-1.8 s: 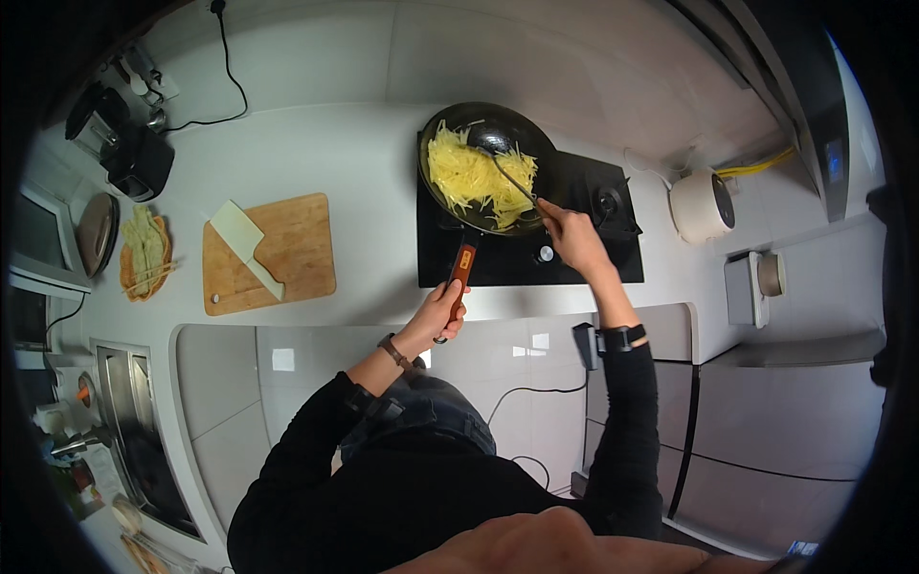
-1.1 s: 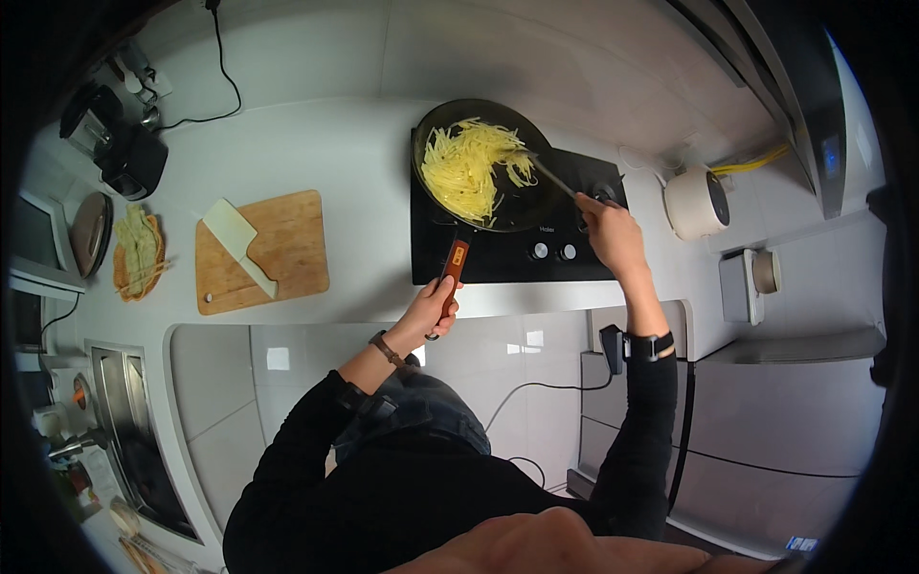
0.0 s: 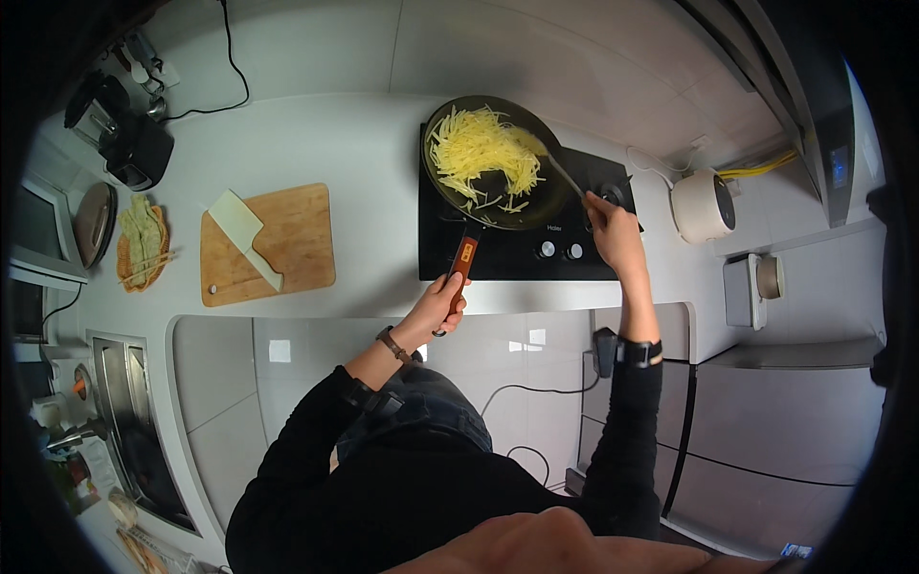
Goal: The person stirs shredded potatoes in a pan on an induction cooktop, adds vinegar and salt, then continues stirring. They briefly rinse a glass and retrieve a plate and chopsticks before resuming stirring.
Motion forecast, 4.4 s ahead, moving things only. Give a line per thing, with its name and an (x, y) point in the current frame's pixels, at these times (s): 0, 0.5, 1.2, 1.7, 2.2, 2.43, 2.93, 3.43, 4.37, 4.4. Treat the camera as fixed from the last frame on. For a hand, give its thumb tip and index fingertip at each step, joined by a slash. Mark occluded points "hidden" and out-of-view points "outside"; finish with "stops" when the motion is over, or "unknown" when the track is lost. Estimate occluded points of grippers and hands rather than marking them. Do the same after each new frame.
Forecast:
metal spatula with wooden handle: (563, 172) (528, 195) (565, 175) (572, 208) (565, 161) (527, 178) (532, 220) (529, 146) (557, 165) (552, 164)
shredded potatoes: (480, 152) (492, 174) (489, 158) (484, 180) (476, 165) (474, 170) (479, 179) (484, 158) stops
right hand: (589, 208)/(587, 194) (577, 228)/(563, 208) (587, 211)/(583, 194) (628, 247)/(615, 226) (592, 198)/(587, 181) (548, 207)/(546, 190) (578, 244)/(567, 231) (552, 182)/(552, 168) (577, 202)/(574, 188) (571, 200)/(569, 186)

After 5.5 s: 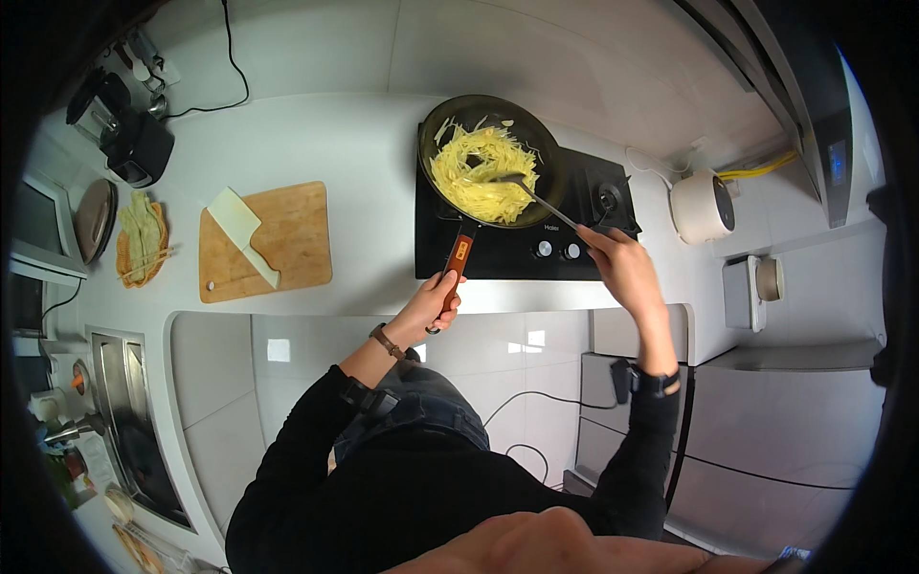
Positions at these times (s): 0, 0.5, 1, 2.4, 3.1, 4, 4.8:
metal spatula with wooden handle: (553, 210) (518, 200) (524, 214) stops
white floral plate: hidden hidden (133, 567) (133, 562) hidden hidden (63, 436)
pair of wooden chopsticks: hidden hidden hidden (119, 511) (138, 549) (107, 530) (163, 401)
left hand: (452, 270)/(466, 283) (415, 276)/(430, 281) (219, 379)/(241, 394) (161, 556)/(166, 559) (159, 573)/outside outside (124, 434)/(108, 421)
right hand: (592, 253)/(581, 229) (556, 259)/(545, 226) (337, 336)/(335, 321) (115, 493)/(112, 488) (149, 549)/(132, 541) (111, 523)/(107, 515) (178, 419)/(175, 426)

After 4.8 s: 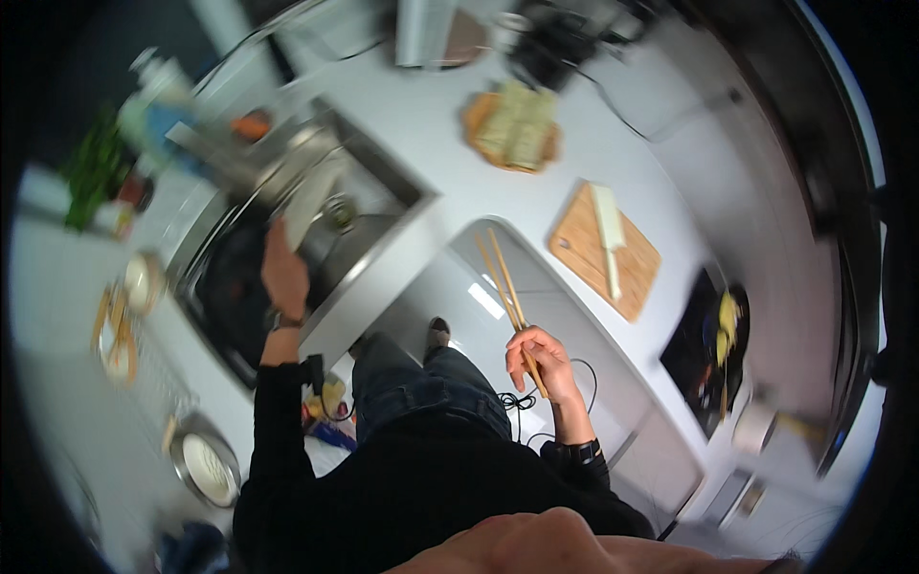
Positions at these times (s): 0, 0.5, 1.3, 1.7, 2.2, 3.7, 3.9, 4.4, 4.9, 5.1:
white floral plate: (310, 201) (528, 208) (757, 344) (762, 340) (764, 340) (775, 380) (773, 379) (764, 372) (720, 364) (694, 357)
pair of wooden chopsticks: (511, 309) (680, 402) (731, 355) (735, 366) (732, 367) (752, 447) (747, 441) (743, 433) (732, 425) (731, 429)
left hand: (287, 250)/(278, 218) (411, 212)/(393, 196) (676, 306)/(667, 293) (687, 304)/(676, 291) (700, 307)/(686, 294) (706, 359)/(701, 342) (702, 351)/(696, 341) (690, 343)/(679, 327) (632, 345)/(621, 329) (598, 342)/(588, 325)
right hand: (526, 341)/(507, 342) (679, 423)/(658, 409) (732, 348)/(726, 351) (741, 364)/(734, 364) (737, 366)/(730, 366) (766, 452)/(765, 447) (763, 446)/(760, 442) (757, 432)/(754, 432) (749, 404)/(741, 413) (749, 406)/(735, 414)

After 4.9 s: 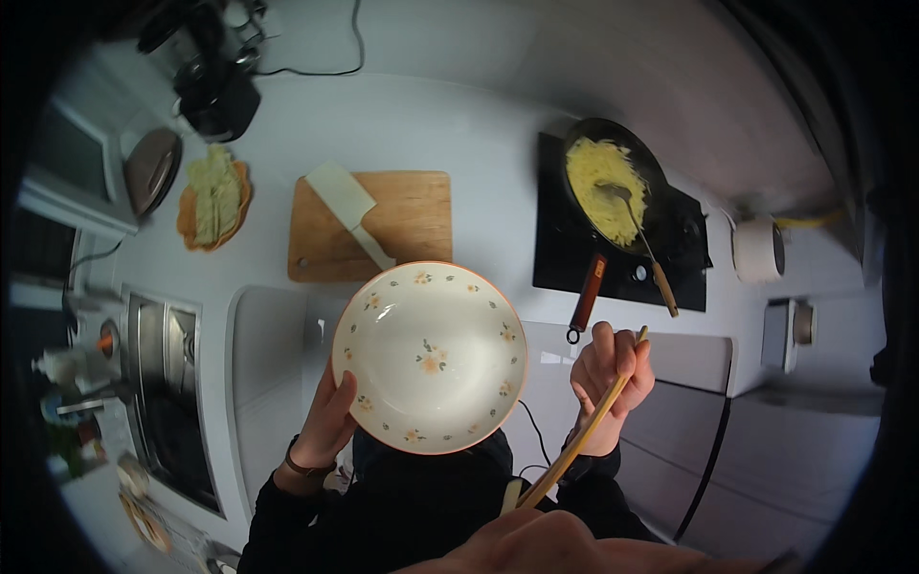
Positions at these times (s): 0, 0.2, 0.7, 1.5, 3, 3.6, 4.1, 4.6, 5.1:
white floral plate: (429, 357) (381, 363) (264, 216) (280, 141) stops
pair of wooden chopsticks: (582, 432) (554, 459) (325, 221) (286, 139) (279, 144) stops
wooden cutting board: (370, 225) (370, 225) (370, 225) (370, 225) (378, 219) (444, 71) (451, 62) stops
pale cleaver: (349, 210) (349, 210) (349, 210) (349, 210) (480, 203) (487, 181) (432, 183) (423, 151) (434, 147)
left hand: (344, 366)/(358, 337) (312, 380)/(323, 353) (257, 243)/(275, 234) (277, 167)/(283, 169) (330, 221)/(319, 213) (388, 65)/(389, 70) (390, 45)/(392, 50) (388, 49)/(380, 54) (410, 107)/(401, 90)
right hand: (653, 338)/(625, 376) (630, 364)/(594, 396) (351, 241)/(347, 228) (287, 172)/(286, 158) (462, 233)/(479, 228) (477, 247)/(491, 239) (455, 231)/(465, 217) (450, 188)/(460, 164) (625, 299)/(654, 269)

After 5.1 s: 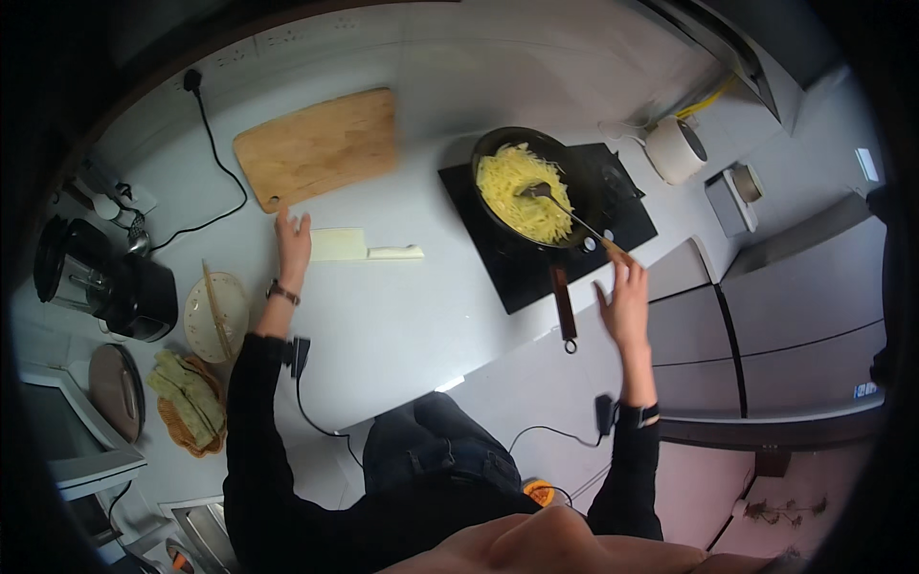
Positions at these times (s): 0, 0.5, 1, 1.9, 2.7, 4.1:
metal spatula with wooden handle: (584, 225) (612, 219) (596, 197) (594, 196) (601, 195) (560, 170)
shredded potatoes: (523, 192) (541, 198) (537, 189) (534, 189) (537, 197) (522, 186)
left hand: (313, 215)/(295, 202) (542, 307)/(548, 308) (546, 300)/(553, 306) stops
right hand: (593, 287)/(606, 252) (647, 237)/(633, 221) (624, 216)/(615, 204) (620, 216)/(611, 204) (636, 208)/(624, 198) (589, 191)/(583, 181)

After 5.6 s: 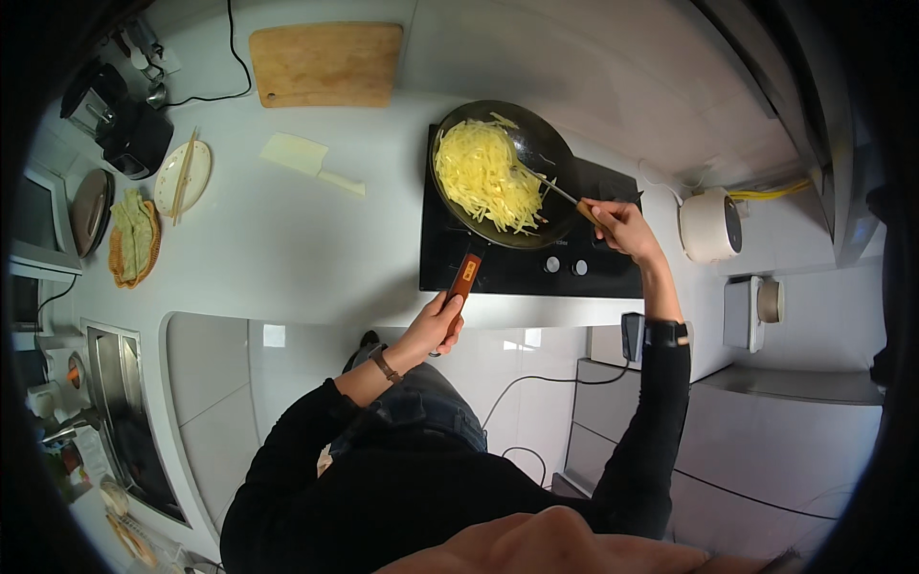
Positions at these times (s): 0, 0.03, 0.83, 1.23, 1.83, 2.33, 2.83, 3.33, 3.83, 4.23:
metal spatula with wooden handle: (560, 192) (561, 194) (574, 168) (541, 219) (577, 189) (585, 218) (569, 170) (580, 221) (577, 192) (551, 190)
shredded potatoes: (484, 175) (483, 177) (499, 171) (508, 185) (502, 162) (488, 184) (483, 181) (484, 184) (493, 168) (487, 168)
right hand: (593, 208)/(582, 202) (594, 214)/(583, 206) (593, 199)/(592, 188) (597, 258)/(583, 237) (604, 228)/(600, 213) (635, 253)/(623, 236) (615, 199)/(604, 184) (616, 259)/(609, 242) (616, 231)/(610, 220) (586, 209)/(576, 206)

